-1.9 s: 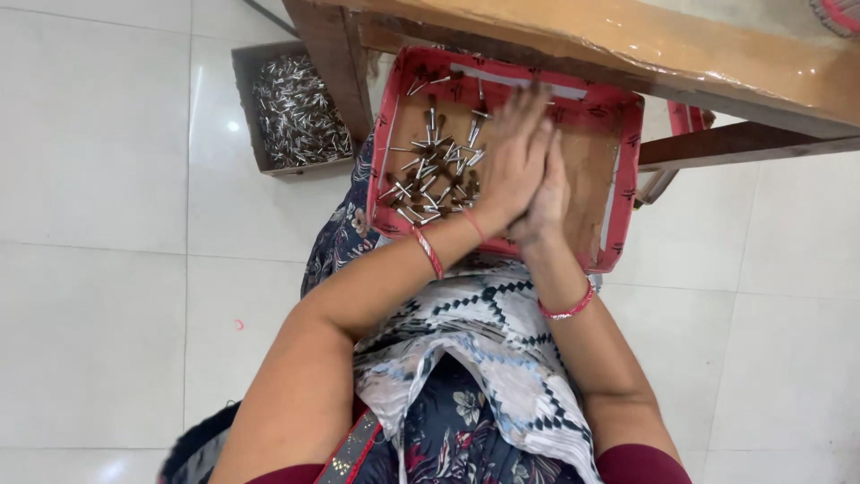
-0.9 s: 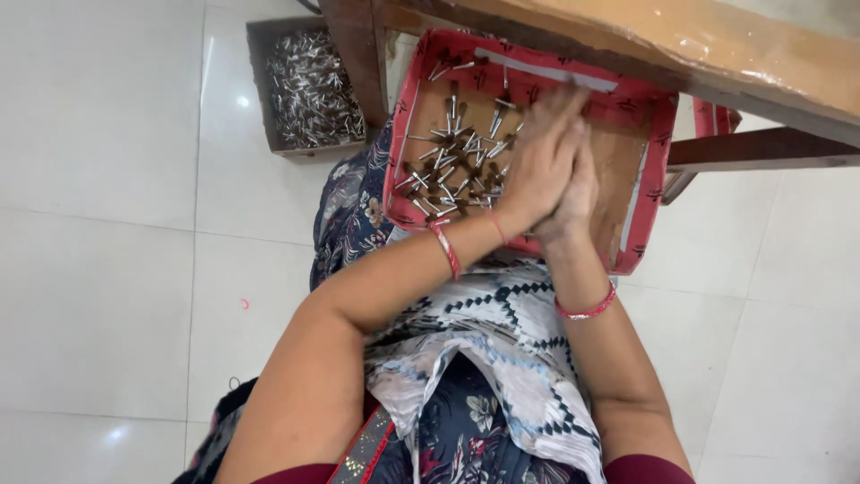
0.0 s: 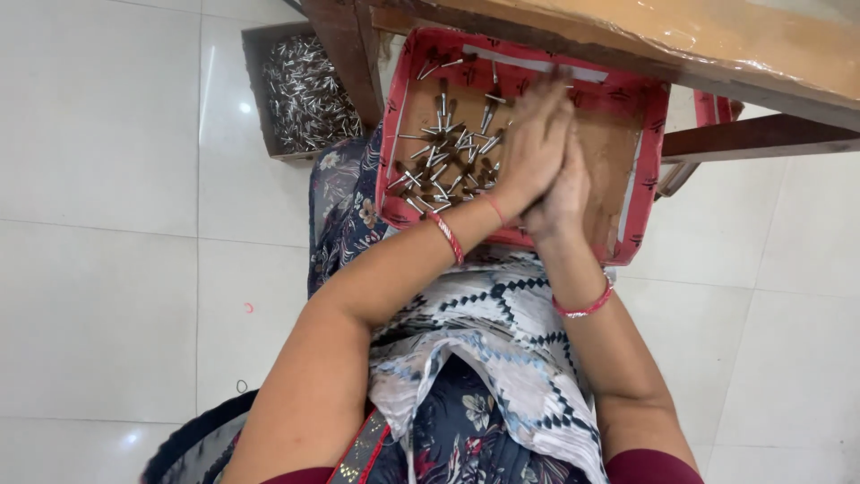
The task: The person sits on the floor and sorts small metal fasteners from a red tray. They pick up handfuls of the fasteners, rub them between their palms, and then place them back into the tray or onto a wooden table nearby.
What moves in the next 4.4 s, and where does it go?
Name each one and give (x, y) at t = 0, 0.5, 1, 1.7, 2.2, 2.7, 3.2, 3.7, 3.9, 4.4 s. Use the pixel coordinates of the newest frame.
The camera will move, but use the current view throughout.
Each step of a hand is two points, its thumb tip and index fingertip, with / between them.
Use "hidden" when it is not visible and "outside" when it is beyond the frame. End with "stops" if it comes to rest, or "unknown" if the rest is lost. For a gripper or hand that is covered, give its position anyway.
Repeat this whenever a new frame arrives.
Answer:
left hand: (562, 97)/(560, 61) (569, 121)/(568, 86) (569, 124)/(571, 90) (575, 135)/(578, 100) (573, 133)/(575, 100) (584, 134)/(586, 101) (590, 131)/(592, 95) (598, 140)/(603, 101) (605, 136)/(604, 99) (556, 140)/(569, 117)
right hand: (584, 131)/(563, 102) (574, 134)/(548, 115) (574, 136)/(555, 116) (582, 137)/(565, 112) (580, 137)/(562, 111) (590, 137)/(573, 108) (597, 134)/(582, 102) (607, 136)/(585, 102) (609, 148)/(586, 99) (594, 149)/(584, 116)

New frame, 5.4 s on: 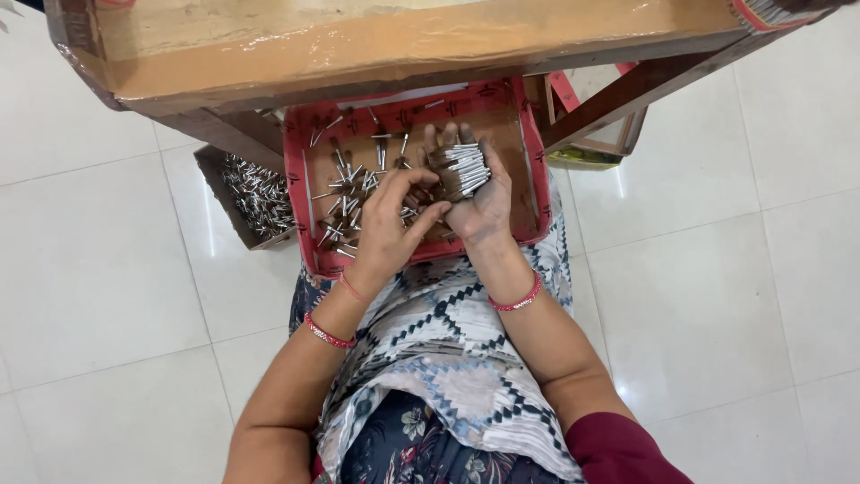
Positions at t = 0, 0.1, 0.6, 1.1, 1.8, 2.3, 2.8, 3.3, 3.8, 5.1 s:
bunch of small metal pieces with brown bristle tips: (462, 171) (458, 172) (451, 175) (438, 184) hidden hidden hidden hidden hidden hidden
left hand: (442, 202)/(430, 179) (438, 200)/(430, 187) (437, 199)/(425, 191) (397, 149)/(404, 118) (464, 164)/(467, 130) (493, 141)/(491, 108) (503, 140)/(502, 106) (507, 132)/(503, 99) (465, 107)/(456, 75) (491, 123)/(485, 91)
right hand: (489, 139)/(467, 130) (490, 141)/(461, 133) (480, 145)/(454, 139) (464, 154)/(435, 143) (476, 152)/(444, 128) (496, 136)/(474, 110) (506, 132)/(481, 108) (515, 127)/(489, 108) (505, 133)/(485, 110) (503, 131)/(484, 108)

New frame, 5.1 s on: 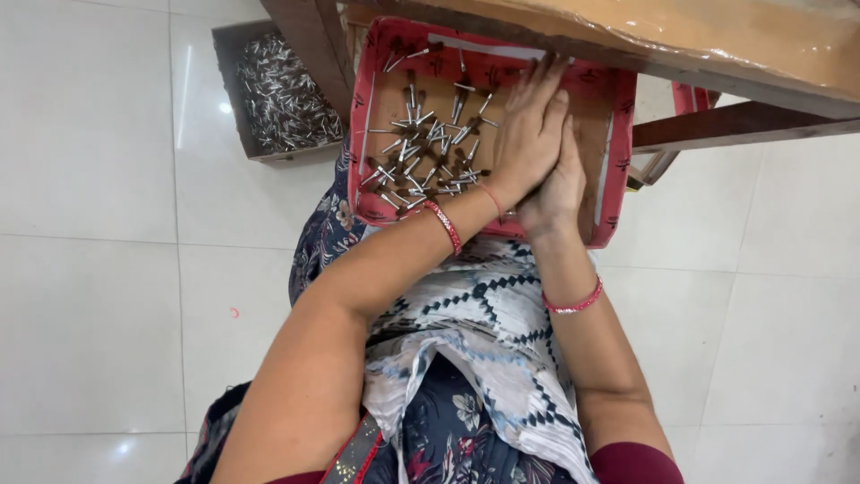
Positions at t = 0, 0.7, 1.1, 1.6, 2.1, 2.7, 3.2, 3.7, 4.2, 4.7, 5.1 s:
bunch of small metal pieces with brown bristle tips: hidden hidden hidden hidden hidden hidden (552, 158) (553, 156) (530, 163) (535, 162) hidden
left hand: (573, 119)/(575, 83) (571, 125)/(572, 86) (590, 136)/(592, 96) (583, 115)/(583, 77) (575, 120)/(576, 84) (586, 132)/(585, 101) (537, 143)/(548, 120) (520, 180)/(520, 169) (532, 145)/(534, 119) (540, 134)/(550, 90) (552, 135)/(559, 98)
right hand: (579, 132)/(564, 100) (577, 132)/(556, 101) (590, 135)/(573, 96) (597, 129)/(569, 94) (593, 138)/(571, 101) (583, 146)/(568, 111) (586, 139)/(572, 108) (600, 138)/(574, 117) (552, 142)/(542, 131) (553, 149)/(521, 118) (547, 142)/(524, 110)

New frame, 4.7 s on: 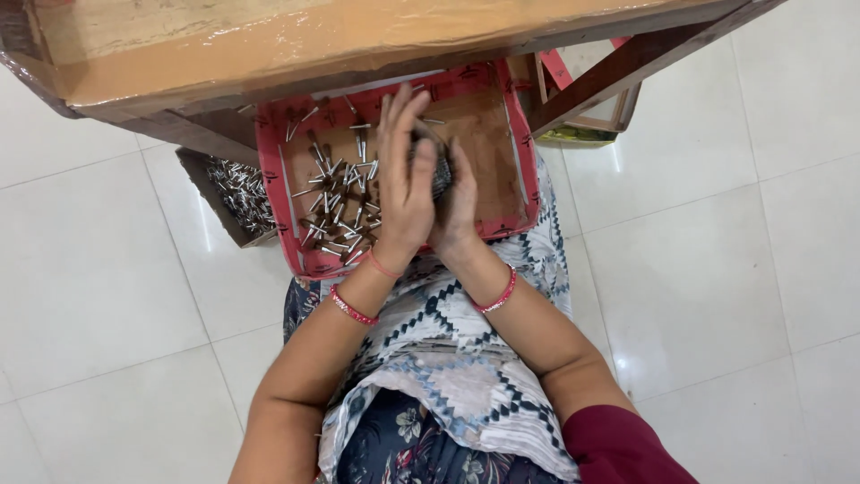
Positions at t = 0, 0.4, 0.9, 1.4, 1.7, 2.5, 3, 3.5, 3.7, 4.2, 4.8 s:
left hand: (414, 142)/(414, 98) (446, 133)/(443, 97) (446, 127)/(447, 95) (459, 125)/(453, 92) (465, 125)/(458, 86) (473, 109)/(467, 73) (474, 106)/(466, 72) (465, 104)/(462, 75) (470, 115)/(464, 80) (462, 115)/(459, 80) (443, 98)/(436, 69)
right hand: (459, 144)/(419, 127) (456, 139)/(431, 116) (451, 133)/(429, 115) (469, 130)/(444, 104) (479, 132)/(465, 104) (487, 124)/(464, 99) (487, 115)/(463, 92) (486, 114)/(467, 94) (493, 114)/(472, 91) (483, 120)/(468, 96) (467, 129)/(451, 115)

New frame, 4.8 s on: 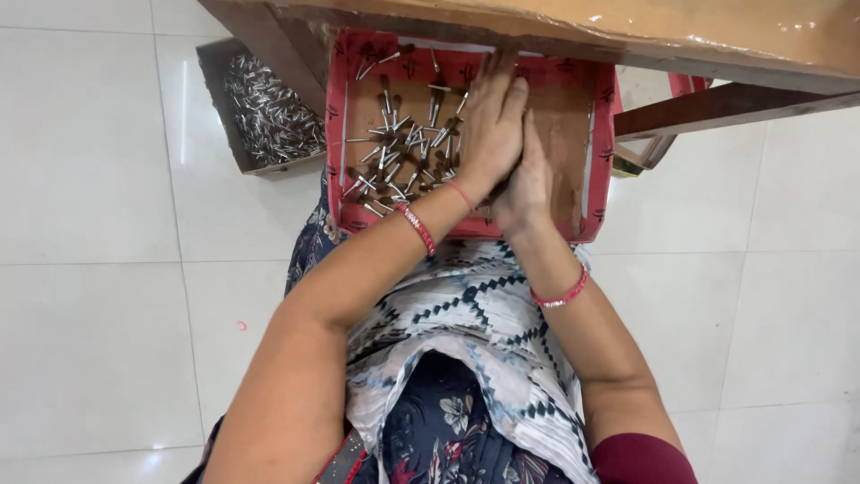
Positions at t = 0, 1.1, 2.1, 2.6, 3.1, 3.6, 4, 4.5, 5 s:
left hand: (528, 90)/(523, 57) (546, 116)/(545, 79) (541, 112)/(539, 82) (488, 133)/(528, 94) (519, 162)/(548, 126) (534, 128)/(546, 95) (540, 122)/(551, 92) (542, 126)/(560, 96) (542, 132)/(558, 101)
right hand: (537, 128)/(518, 108) (554, 120)/(529, 89) (546, 121)/(531, 95) (543, 145)/(503, 117) (547, 174)/(551, 143) (559, 138)/(531, 111) (573, 127)/(537, 99) (585, 125)/(551, 99) (583, 129)/(555, 100)

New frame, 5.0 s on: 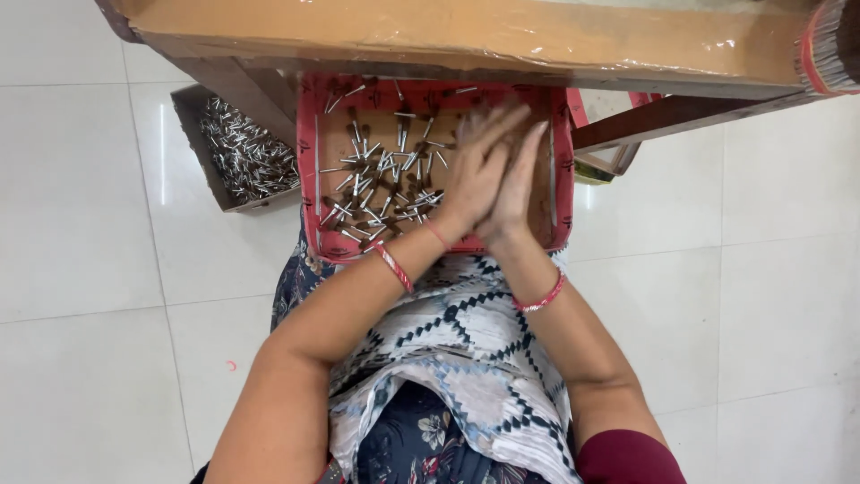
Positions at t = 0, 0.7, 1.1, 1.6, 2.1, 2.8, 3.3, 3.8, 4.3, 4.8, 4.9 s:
bunch of small metal pieces with brown bristle tips: hidden hidden hidden hidden hidden hidden hidden (484, 176) (466, 199) (476, 232) hidden
left hand: (507, 140)/(520, 110) (511, 135)/(516, 102) (511, 125)/(520, 96) (507, 128)/(520, 97) (515, 133)/(524, 101) (523, 137)/(528, 101) (528, 142)/(533, 107) (480, 132)/(507, 100) (444, 180)/(485, 121) (473, 201)/(501, 146) (487, 190)/(506, 144)
right hand: (547, 135)/(520, 109) (554, 126)/(501, 99) (544, 134)/(513, 111) (548, 133)/(515, 111) (555, 133)/(520, 109) (555, 134)/(512, 105) (569, 129)/(515, 100) (536, 166)/(530, 139) (545, 210)/(483, 151) (532, 209)/(491, 157) (528, 178)/(515, 139)

